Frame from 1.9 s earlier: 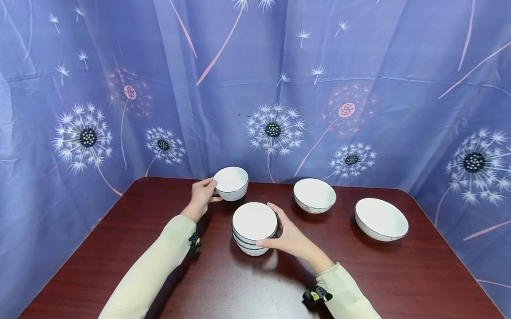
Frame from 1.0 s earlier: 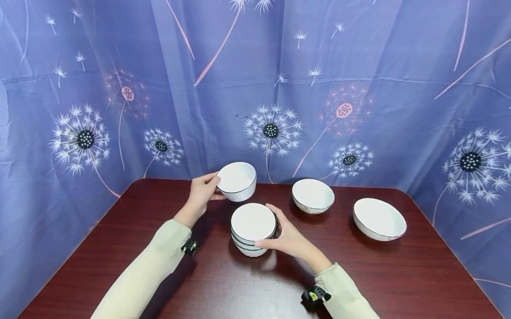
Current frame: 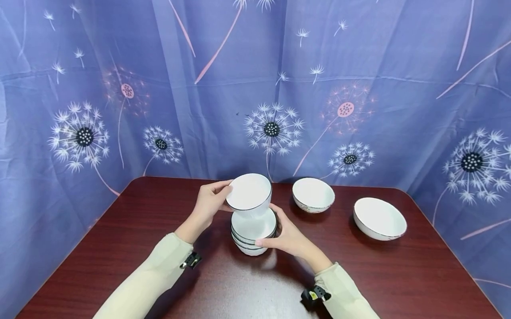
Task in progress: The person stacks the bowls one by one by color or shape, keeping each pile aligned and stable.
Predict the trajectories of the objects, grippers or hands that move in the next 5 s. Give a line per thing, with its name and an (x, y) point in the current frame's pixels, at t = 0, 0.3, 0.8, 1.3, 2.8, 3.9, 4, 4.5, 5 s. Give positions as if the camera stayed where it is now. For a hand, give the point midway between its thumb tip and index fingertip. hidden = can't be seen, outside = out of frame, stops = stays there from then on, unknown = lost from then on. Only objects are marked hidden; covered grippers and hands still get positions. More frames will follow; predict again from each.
small white bowl with dark rim: (249, 195) (251, 200) (254, 209) (257, 215) stops
left hand: (237, 185) (239, 189) (242, 194) (244, 197) (241, 197) (299, 205) (304, 205) (308, 199) (300, 197)
right hand: (264, 221) (265, 221) (264, 222) (264, 223) (267, 221) (334, 202) (343, 201) (380, 202) (407, 210)

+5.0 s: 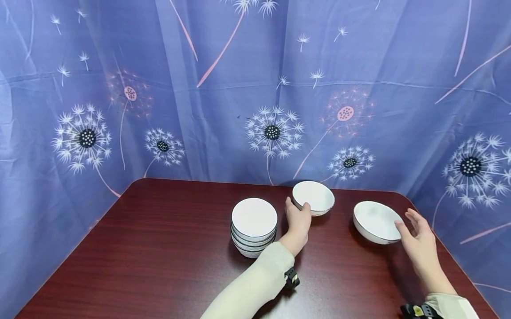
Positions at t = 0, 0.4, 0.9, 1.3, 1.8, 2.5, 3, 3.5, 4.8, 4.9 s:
shallow white patterned bowl: (314, 198) (314, 198) (313, 198) (313, 198) (317, 200) (319, 213) (319, 224) (317, 231) (314, 234) (314, 234)
left hand: (300, 200) (301, 200) (301, 202) (301, 203) (304, 205) (303, 217) (304, 227) (300, 234) (300, 230) (303, 229)
right hand: (406, 214) (408, 224) (408, 230) stops

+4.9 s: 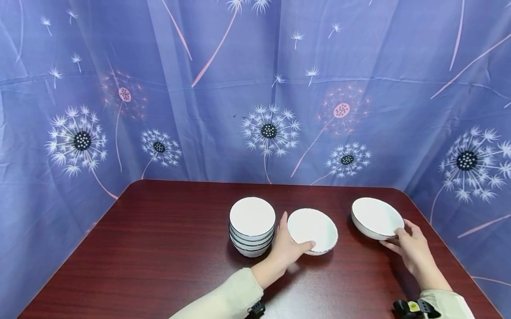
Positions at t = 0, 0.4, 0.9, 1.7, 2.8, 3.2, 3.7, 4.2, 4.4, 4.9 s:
shallow white patterned bowl: (312, 231) (314, 231) (314, 231) (314, 231) (312, 233) (311, 235) (313, 241) (314, 247) stops
wide shallow white bowl: (378, 219) (378, 218) (377, 217) (363, 204) (339, 210) (331, 213) (321, 215) (315, 221) (314, 223) (313, 225)
right hand: (403, 225) (402, 225) (402, 223) (386, 204) (362, 208) (356, 210) (346, 210) (339, 213) stops

